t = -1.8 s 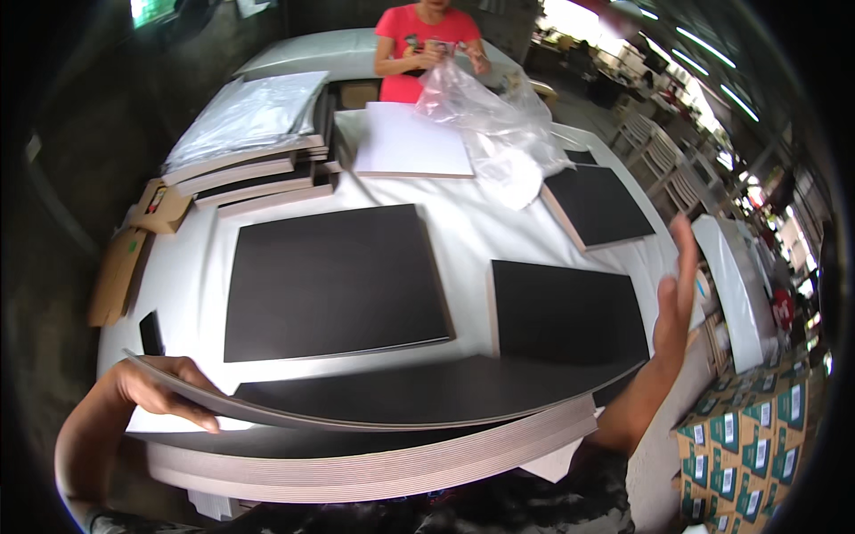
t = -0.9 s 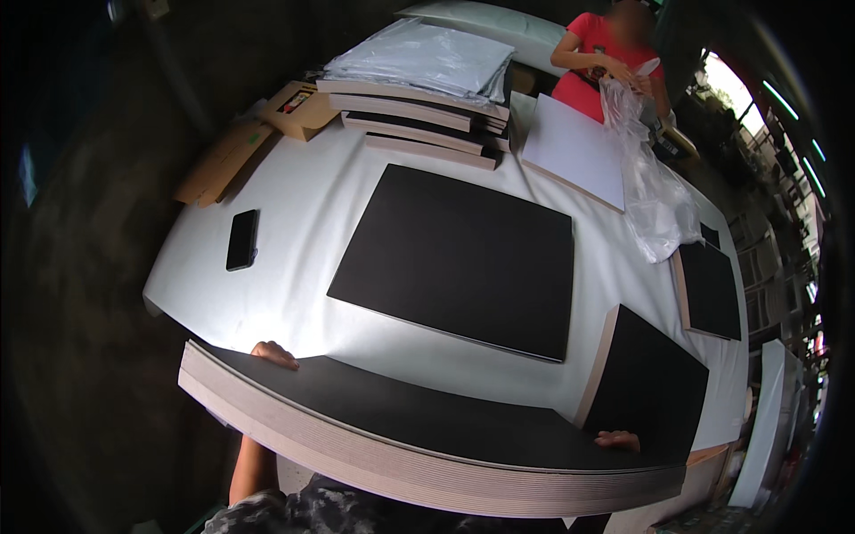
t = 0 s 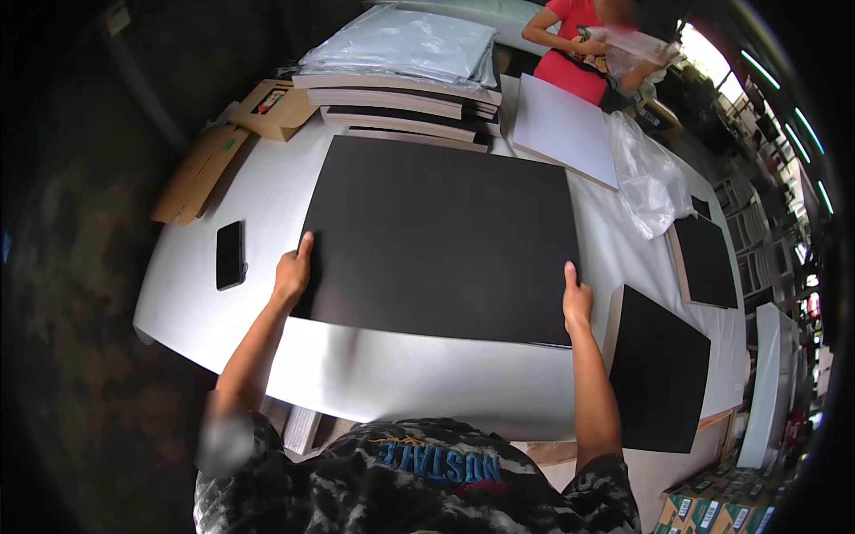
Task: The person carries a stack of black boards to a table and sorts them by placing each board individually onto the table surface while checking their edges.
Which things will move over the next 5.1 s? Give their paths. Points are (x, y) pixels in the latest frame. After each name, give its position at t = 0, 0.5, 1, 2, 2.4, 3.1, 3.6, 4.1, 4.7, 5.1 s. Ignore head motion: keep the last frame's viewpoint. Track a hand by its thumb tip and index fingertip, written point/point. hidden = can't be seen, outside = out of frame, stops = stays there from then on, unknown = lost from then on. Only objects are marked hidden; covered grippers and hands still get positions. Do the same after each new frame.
stack of black boards: (441, 238) (446, 234) (529, 261) stops
stack of black boards: (657, 370) (657, 370) (626, 379) (616, 416) (666, 396) (512, 455) (654, 457) (711, 451) (694, 433) (695, 430)
left hand: (307, 233)/(304, 269) (299, 216)/(293, 237) (580, 378)/(566, 372) (580, 309)/(557, 326) (551, 291)/(524, 296) (160, 406)/(213, 358) (281, 437)/(264, 300) (643, 480)/(686, 446) (637, 472)/(686, 434) (634, 462)/(687, 429)
right hand: (570, 264)/(566, 288) (538, 266)/(559, 269) (687, 421)/(696, 433) (661, 439)/(645, 450) (702, 467)/(695, 453) (642, 456)/(632, 418) (696, 441)/(703, 393) (696, 450)/(703, 397) (673, 480)/(688, 436) (668, 478)/(690, 435)

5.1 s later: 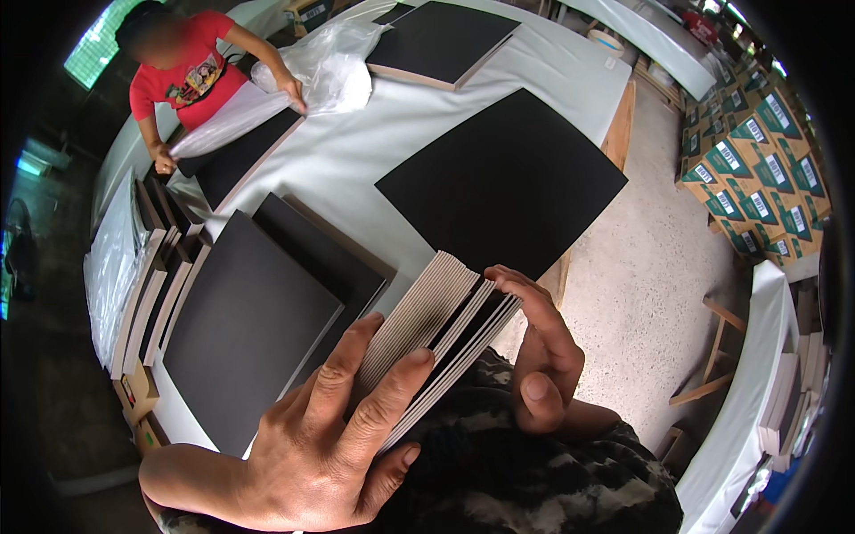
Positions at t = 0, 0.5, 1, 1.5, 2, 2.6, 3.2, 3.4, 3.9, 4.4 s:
stack of black boards: (403, 370) (414, 381) (415, 383) (419, 380) (420, 380) (425, 382) (424, 379) (427, 384) stops
left hand: (403, 443)/(421, 353) (447, 505)/(438, 397) (446, 502)/(442, 402) (443, 524)/(431, 389) (445, 526)/(428, 389) (445, 523)/(435, 390) (447, 520)/(437, 394) (448, 520)/(449, 409) (441, 523)/(401, 392) (441, 521)/(396, 396)
right hand: (524, 382)/(511, 281) (503, 371)/(523, 261) (498, 365)/(497, 271) (498, 359)/(510, 292) (498, 360)/(492, 266) (505, 366)/(499, 272) (505, 361)/(497, 278) (503, 358)/(513, 284) (502, 359)/(511, 255) (500, 358)/(485, 263)

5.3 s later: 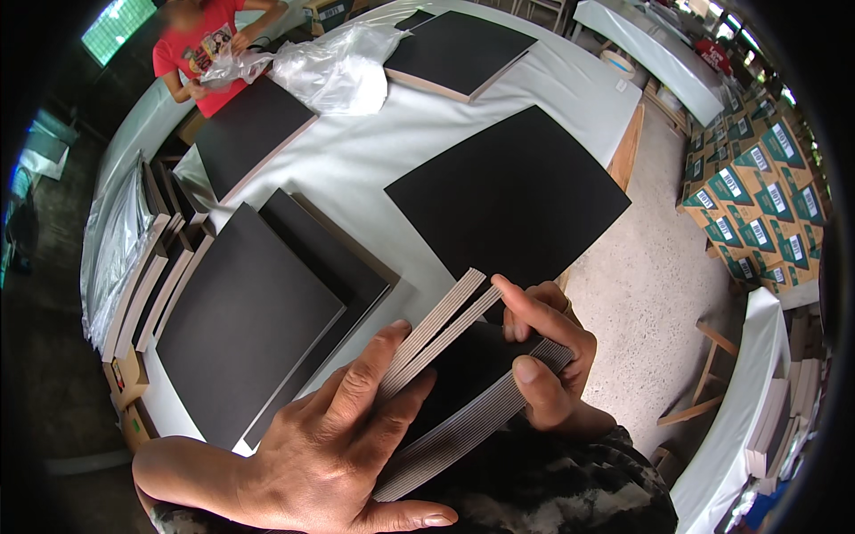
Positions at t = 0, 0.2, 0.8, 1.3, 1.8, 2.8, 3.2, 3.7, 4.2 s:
left hand: (444, 521)/(408, 397) (444, 522)/(408, 396) (446, 522)/(407, 398) (444, 519)/(408, 398) (442, 520)/(406, 396) (441, 518)/(405, 396) (439, 516)/(407, 403) (438, 518)/(404, 414) (441, 517)/(413, 413)
right hand: (511, 369)/(505, 278) (511, 369)/(505, 278) (513, 369)/(506, 278) (515, 365)/(503, 281) (510, 362)/(498, 277) (509, 360)/(499, 281) (506, 360)/(513, 285) (507, 359)/(515, 260) (510, 362)/(499, 276)

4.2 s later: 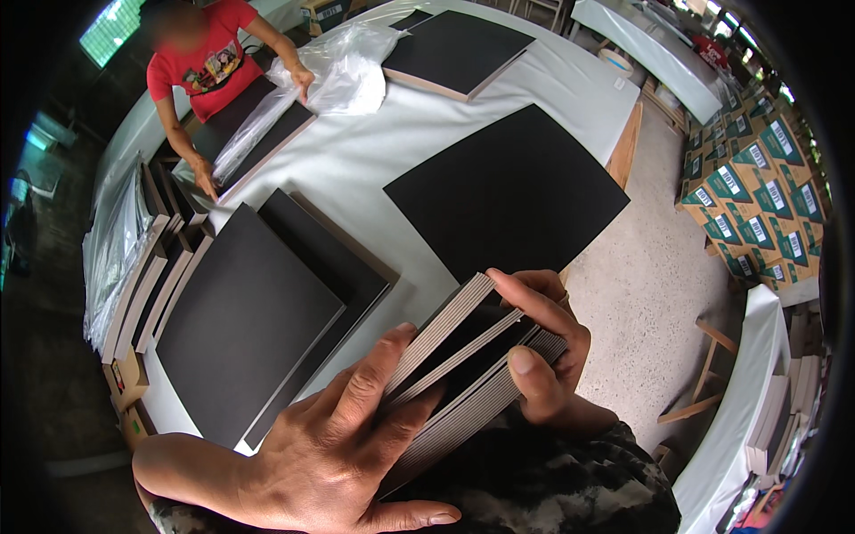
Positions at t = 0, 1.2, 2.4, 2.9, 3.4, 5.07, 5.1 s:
stack of black boards: (446, 395) (453, 402) (440, 410) (440, 408) (442, 409) (428, 492) (428, 492)
thin batch of black boards: hidden hidden (427, 328) (425, 329) (427, 332) (385, 191) (415, 169)
left hand: (442, 515)/(414, 411) (448, 519)/(426, 417) (442, 526)/(417, 373) (445, 523)/(413, 372) (446, 526)/(420, 375) (341, 492)/(305, 440) (334, 503)/(301, 450)
right hand: (510, 359)/(499, 273) (518, 376)/(519, 288) (504, 360)/(504, 255) (500, 362)/(491, 268) (501, 362)/(494, 268) (580, 60)/(564, 65) (601, 49)/(581, 49)

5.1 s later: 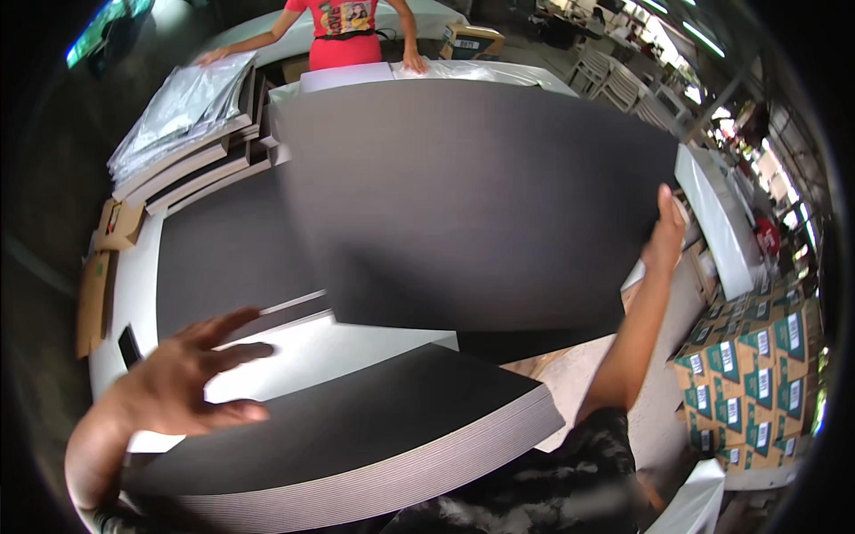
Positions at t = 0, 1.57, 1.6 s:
stack of black boards: (361, 447) (226, 261) (224, 244)
thin batch of black boards: (474, 207) (512, 267) (512, 267)
left hand: (265, 414)/(266, 354) (147, 330)/(170, 343) (144, 305)/(168, 331)
right hand: (664, 185)/(649, 180) (427, 253)/(441, 258) (418, 227)/(431, 240)

